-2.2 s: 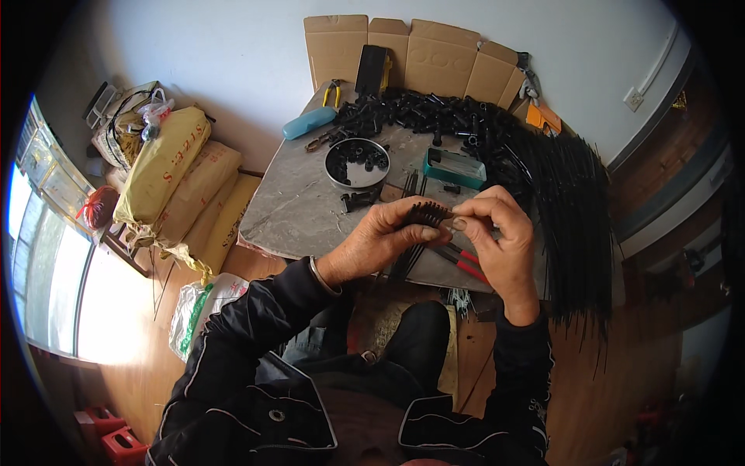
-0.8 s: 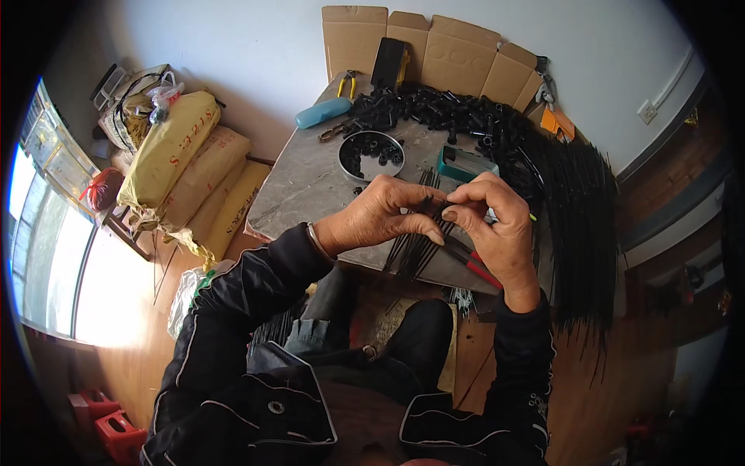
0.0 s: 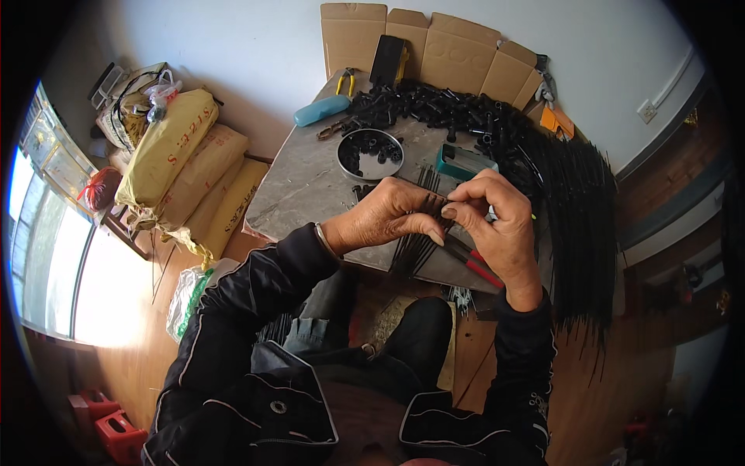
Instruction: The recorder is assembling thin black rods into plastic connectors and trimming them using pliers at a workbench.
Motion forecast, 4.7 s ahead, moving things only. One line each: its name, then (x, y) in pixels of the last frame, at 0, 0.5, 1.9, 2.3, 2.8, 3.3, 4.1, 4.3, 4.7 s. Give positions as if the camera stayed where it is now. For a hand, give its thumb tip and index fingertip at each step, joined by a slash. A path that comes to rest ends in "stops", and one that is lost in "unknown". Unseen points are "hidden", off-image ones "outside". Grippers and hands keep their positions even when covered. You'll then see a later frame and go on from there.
thin metal wire: (443, 200) hidden (466, 274) (469, 278) (472, 284) (471, 277) (476, 270) (474, 268) (466, 273)
left hand: (441, 242)/(447, 218) (425, 287)/(435, 231) (405, 310)/(424, 249) unknown
right hand: (445, 211)/(455, 197) (431, 205)/(438, 194) (464, 166)/(468, 164) (462, 173)/(461, 174) (460, 203)/(454, 196) (458, 198)/(451, 192) (461, 199)/(462, 196) (452, 192)/(451, 191) (469, 166)/(469, 165)

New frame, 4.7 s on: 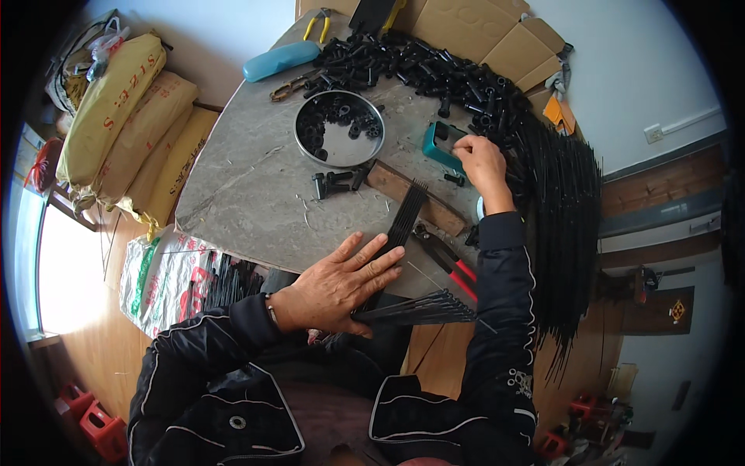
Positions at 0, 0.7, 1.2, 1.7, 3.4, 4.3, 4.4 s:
bundle of thin black rods: (390, 247) (388, 251) (389, 251) (390, 251) hidden (364, 265) (365, 263)
thin metal wire: (447, 294) (447, 307) (451, 306) (454, 306) hidden (360, 227) (360, 226)
right hand: (459, 150)/(459, 148) (446, 198)/(440, 192) (443, 197)/(438, 191) (442, 196)/(437, 191) (433, 179)/(427, 162) (427, 185)/(420, 171) (424, 185)/(416, 170)

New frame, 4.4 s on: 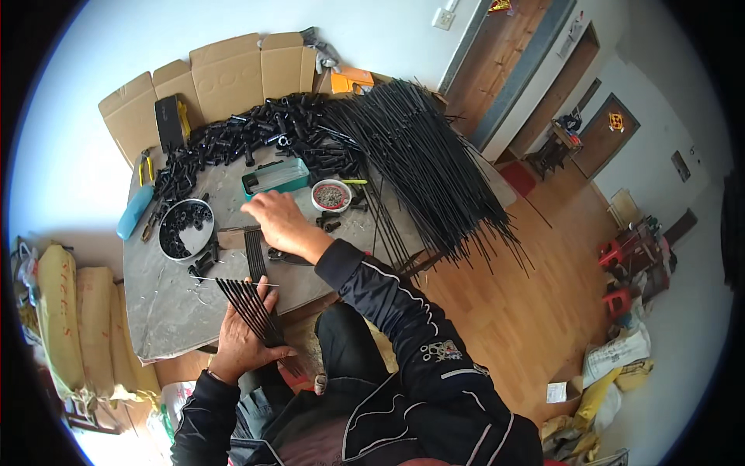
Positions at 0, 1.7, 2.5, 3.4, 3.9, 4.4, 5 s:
bundle of thin black rods: (257, 303) (260, 290) (284, 348) (307, 386) (311, 379) (316, 370) (318, 346)
left hand: (294, 356)/(274, 294) (266, 323)/(269, 334) (293, 383)/(301, 373) (300, 354)/(294, 337) (295, 350)/(302, 334) (300, 361)/(295, 324) (254, 153)/(246, 148)
right hand: (262, 222)/(249, 217) (297, 434)/(296, 422) (319, 416)/(306, 408) (341, 324)/(327, 307) (324, 325)/(321, 328) (306, 366)/(293, 368) (307, 353)/(293, 352)

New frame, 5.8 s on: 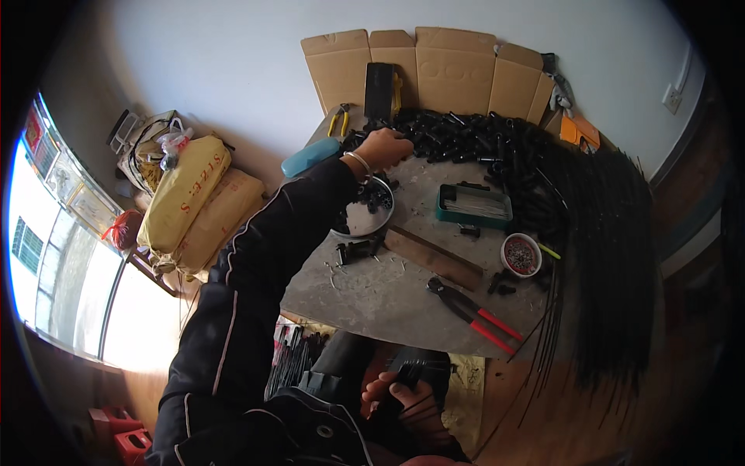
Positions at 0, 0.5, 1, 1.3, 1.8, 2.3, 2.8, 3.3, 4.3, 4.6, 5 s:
bundle of thin black rods: (399, 390) (389, 396) (369, 405) (365, 403) (360, 405) (360, 405) (358, 407) (369, 396) (359, 409) (352, 417) (363, 411)
black plastic tube connector: (402, 142) (390, 319) (354, 337) (354, 334) (340, 333) (337, 332) (336, 332) (340, 348) (336, 364) (331, 371) (356, 328)
left hand: (409, 149)/(401, 152) (407, 347)/(408, 345) (373, 340)/(387, 336) (370, 341)/(382, 336) (362, 342)/(370, 334) (361, 342)/(368, 337) (361, 347)/(367, 341) (366, 372)/(371, 353) (356, 380)/(362, 365) (355, 387)/(357, 376) (354, 319)/(388, 313)
right hand: (392, 384)/(381, 377) (390, 382)/(383, 367) (373, 388)/(368, 379) (369, 385)/(365, 377) (363, 386)/(363, 371) (364, 384)/(358, 377) (363, 385)/(363, 377) (362, 385)/(361, 376) (354, 391)/(357, 391) (352, 396)/(364, 372) (353, 390)/(368, 366)

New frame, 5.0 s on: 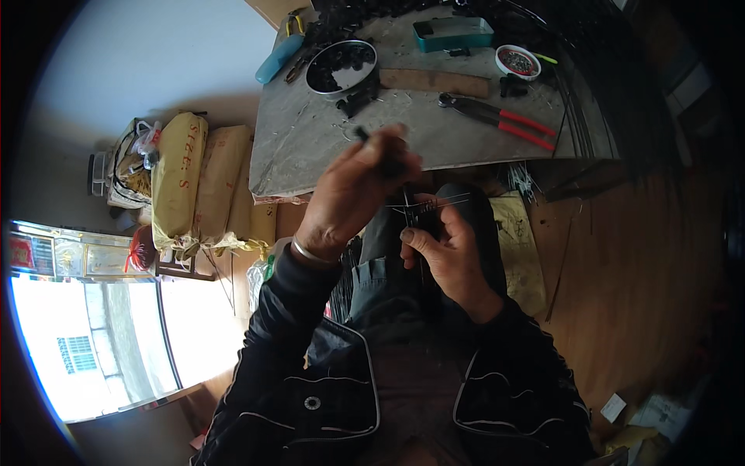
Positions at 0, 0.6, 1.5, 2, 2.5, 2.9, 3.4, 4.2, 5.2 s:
bundle of thin black rods: (424, 256) (426, 261) (422, 260) (421, 264) (421, 256) (427, 262) (434, 271) (429, 274) (436, 272)
black plastic tube connector: (377, 153) (412, 161) (416, 156) (413, 160) (404, 174) (404, 180) (420, 186) (415, 178) (422, 178)
left hand: (369, 136)/(404, 131) (416, 166)/(422, 153) (439, 169)/(421, 161) (432, 168)/(424, 168) (411, 219)/(409, 193) (412, 222)/(414, 198) (422, 234)/(429, 207) (411, 219)/(420, 201) (415, 210)/(407, 172)
right hand: (403, 233)/(409, 202) (416, 224)/(416, 218) (415, 218)/(415, 210) (412, 222)/(414, 209) (410, 221)/(406, 212) (412, 234)/(413, 229) (427, 237)/(407, 214) (412, 241)/(420, 235) (427, 230)/(409, 217)

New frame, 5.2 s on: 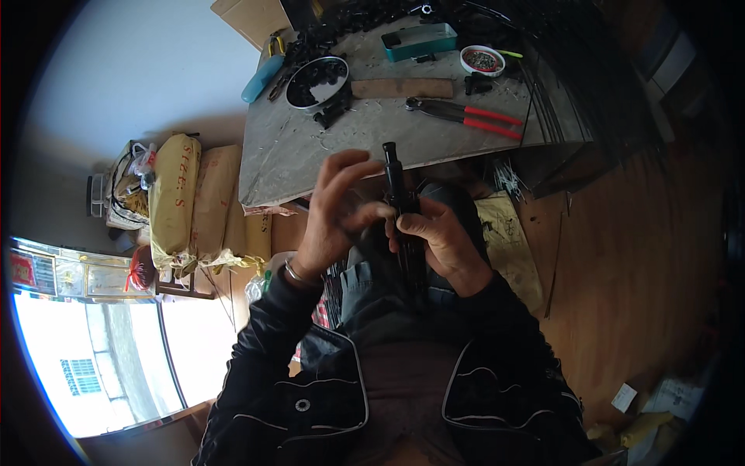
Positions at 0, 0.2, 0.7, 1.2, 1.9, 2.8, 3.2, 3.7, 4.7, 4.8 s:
bundle of thin black rods: (412, 262) (408, 253) (372, 230) (376, 233) (372, 241) (377, 244) stops
black plastic tube connector: (393, 175) (404, 159) (377, 156) (377, 165) (369, 176) (372, 175) (372, 175) (354, 168) stops
left hand: (388, 205)/(379, 171) (388, 274)/(373, 185) (387, 194)/(379, 171) (383, 204)/(376, 181) (380, 208)/(382, 186) (365, 201)/(386, 189) (365, 195)/(395, 193) (352, 186)/(376, 192) (363, 194)/(381, 200) (362, 192)/(380, 200)
right hand: (400, 222)/(385, 213) (401, 202)/(391, 195) (380, 199)/(383, 175) (384, 216)/(388, 213) (377, 224)/(385, 221) (375, 224)/(377, 197) (376, 225)/(380, 199) (388, 199)/(395, 194) (465, 125)/(476, 119) (468, 124)/(478, 120)

